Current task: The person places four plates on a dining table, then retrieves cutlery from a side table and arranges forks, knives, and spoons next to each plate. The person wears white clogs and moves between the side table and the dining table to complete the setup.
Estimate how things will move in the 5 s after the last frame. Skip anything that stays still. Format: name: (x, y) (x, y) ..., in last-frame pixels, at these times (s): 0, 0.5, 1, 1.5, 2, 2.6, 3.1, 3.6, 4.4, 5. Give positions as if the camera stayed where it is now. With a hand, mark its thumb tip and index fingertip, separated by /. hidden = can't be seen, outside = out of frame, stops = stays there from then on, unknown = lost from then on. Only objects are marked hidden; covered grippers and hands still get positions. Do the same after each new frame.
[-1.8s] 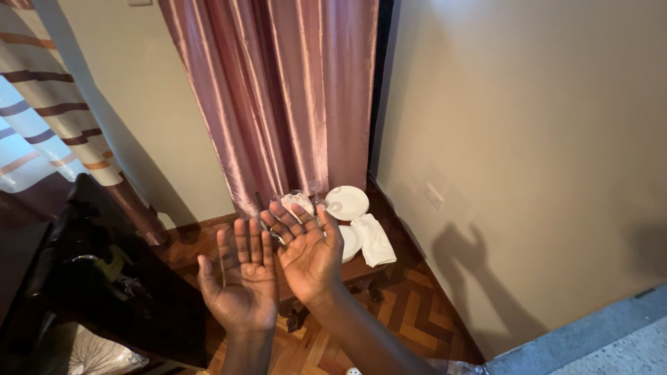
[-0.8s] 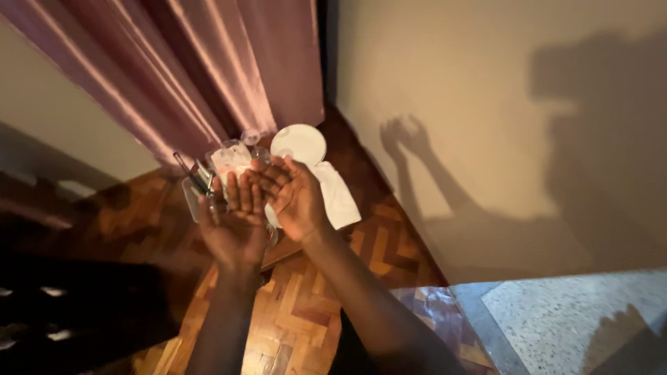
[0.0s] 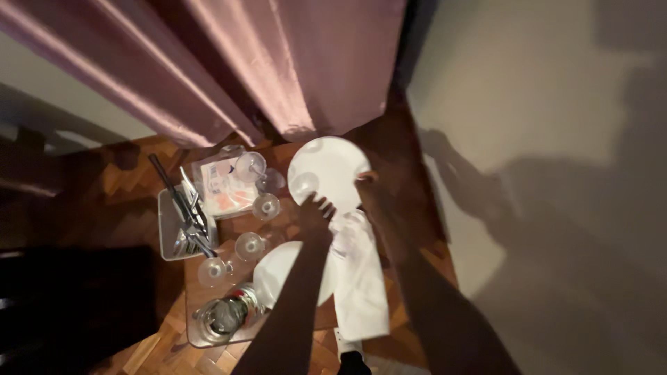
large white scalloped plate: (329, 175) (341, 181) (343, 170) outside outside outside outside outside outside outside
left hand: (308, 198)/(314, 189) (320, 206)/(312, 222) (307, 188)/(289, 190) outside outside outside outside outside outside outside
right hand: (357, 179)/(361, 174) (364, 173)/(377, 168) (377, 165)/(392, 156) (279, 325)/(320, 297) outside outside outside outside outside outside

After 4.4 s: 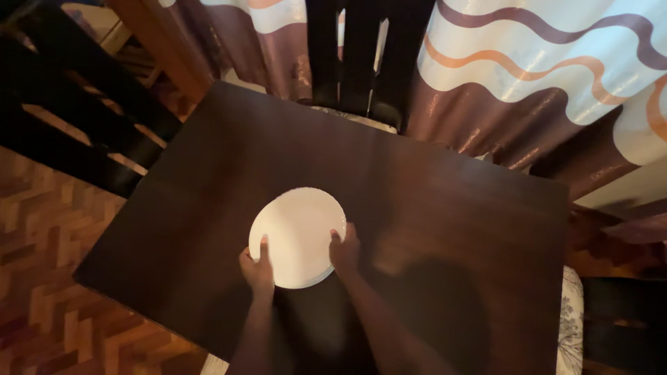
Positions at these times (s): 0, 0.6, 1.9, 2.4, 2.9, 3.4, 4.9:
large white scalloped plate: (298, 236) (494, 310) (511, 318) (491, 312) stops
white wide-rimmed plate: hidden (291, 241) (273, 241) (326, 156) stops
plain white scalloped plate: hidden hidden (294, 255) (294, 255) (294, 255) (294, 255) (309, 282)
left hand: (264, 240)/(264, 250) (257, 245)/(244, 243) (241, 244)/(226, 243) (294, 162)/(286, 160) (296, 160)/(287, 159) (288, 164)/(275, 166) (264, 305)/(259, 304)
right hand: (333, 230)/(339, 225) (530, 337)/(535, 335) (446, 322)/(459, 326) (331, 282)/(342, 287) (357, 220)/(363, 216) (361, 180)/(369, 179) (352, 274)/(360, 266)

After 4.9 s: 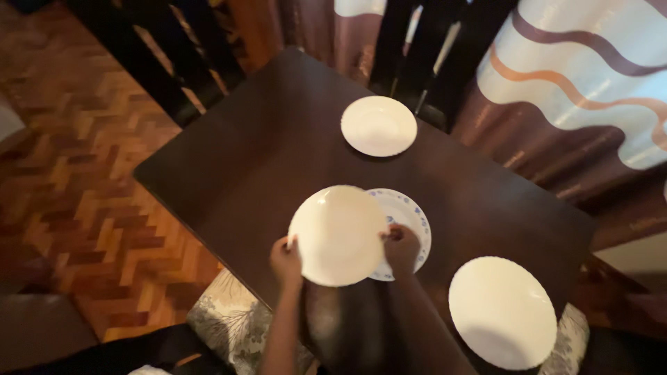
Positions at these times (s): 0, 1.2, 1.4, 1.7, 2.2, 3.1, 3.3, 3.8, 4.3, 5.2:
white wide-rimmed plate: (378, 126) (378, 126) (378, 126) (378, 126) (378, 126) (378, 126) (378, 126) (378, 126) (388, 118) (514, 174)
plain white scalloped plate: (338, 235) (297, 267) (303, 262) (304, 262) (304, 253) (308, 263) (309, 264) (292, 250) (292, 264) (433, 287)
blue floral plate: (398, 224) (353, 199) (294, 156) (248, 127) (238, 110) (251, 105) (251, 105) (251, 105) (251, 105) hidden
left hand: (296, 240)/(291, 239) (259, 274)/(255, 276) (266, 272)/(262, 275) (271, 273)/(268, 277) (276, 275)/(273, 279) (277, 281)/(269, 285) (273, 272)/(265, 276) (256, 254)/(250, 261) (252, 270)/(252, 278) outside
right hand: (381, 234)/(390, 230) (376, 230)/(379, 222) (321, 177)/(322, 175) (273, 141)/(276, 140) (261, 124)/(265, 123) (349, 243)/(356, 239) (349, 257)/(352, 248) (352, 219)/(354, 216) (408, 144)/(402, 149) outside

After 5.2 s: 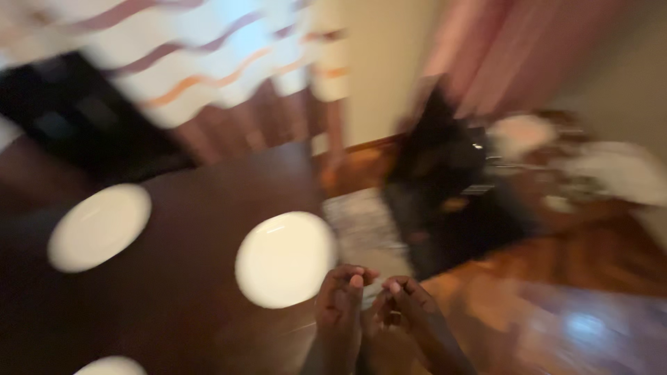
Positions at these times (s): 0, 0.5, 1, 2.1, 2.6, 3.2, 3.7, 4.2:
left hand: (354, 280)/(359, 274) (555, 212)/(568, 212) (489, 169)/(497, 168) (463, 187)/(469, 190) (427, 189)/(446, 191) (445, 183)/(462, 188) (439, 186)/(451, 188) (444, 185)/(454, 184)
right hand: (398, 287)/(386, 291) outside/(646, 229) (570, 165)/(566, 165) (462, 205)/(461, 207) (451, 181)/(459, 178) (477, 175)/(476, 176) (482, 186)/(476, 176) (465, 187)/(466, 189)

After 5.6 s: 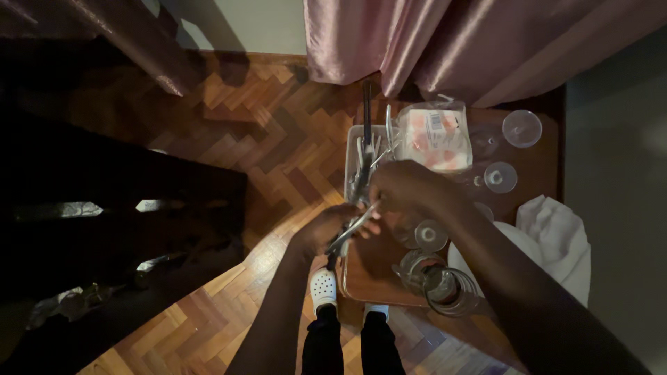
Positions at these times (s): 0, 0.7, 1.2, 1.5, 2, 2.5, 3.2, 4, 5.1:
bunch of cutlery: (347, 224) (340, 212) (331, 225) (322, 223) (280, 230) (326, 190) (330, 179) (335, 177) (314, 175)
left hand: (357, 208)/(371, 214) (344, 201)/(357, 205) (332, 208)/(345, 213) (321, 212)/(336, 220) (277, 213)/(289, 222) (326, 180)/(338, 178) (339, 175)/(347, 172) (338, 171)/(356, 172) (320, 177)/(333, 175)
right hand: (380, 214)/(383, 211) (393, 118)/(403, 114) (409, 172)/(414, 169) (323, 270)/(317, 248) (379, 171)/(383, 168) (374, 168)/(378, 165) (377, 201)/(380, 212) (395, 205)/(399, 192) (371, 157)/(373, 161)

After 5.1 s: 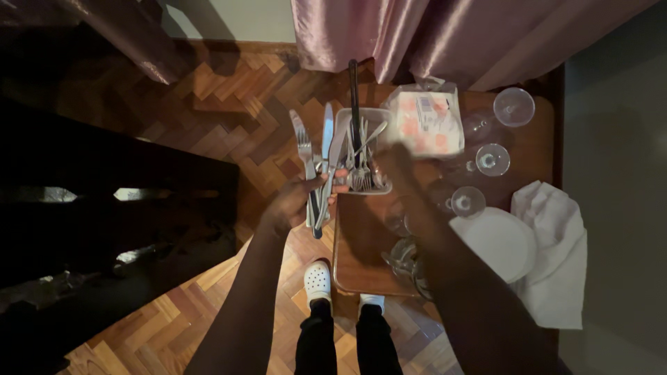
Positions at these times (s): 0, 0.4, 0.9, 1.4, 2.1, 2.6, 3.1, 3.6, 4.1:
bunch of cutlery: (318, 175) (317, 183) (319, 182) (323, 181) (337, 201) (350, 269) outside outside outside
silver fork: hidden hidden hidden (372, 178) (343, 202) (373, 237) outside outside outside
left hand: (325, 176)/(338, 173) (323, 182)/(333, 177) (324, 180)/(335, 175) (328, 176)/(340, 172) (346, 183)/(365, 191) (361, 255)/(366, 256) outside outside outside
right hand: (374, 151)/(376, 155) (366, 164)/(374, 163) (364, 158)/(373, 161) (375, 188)/(376, 197) (369, 184)/(365, 183) (400, 203)/(405, 199) outside outside outside

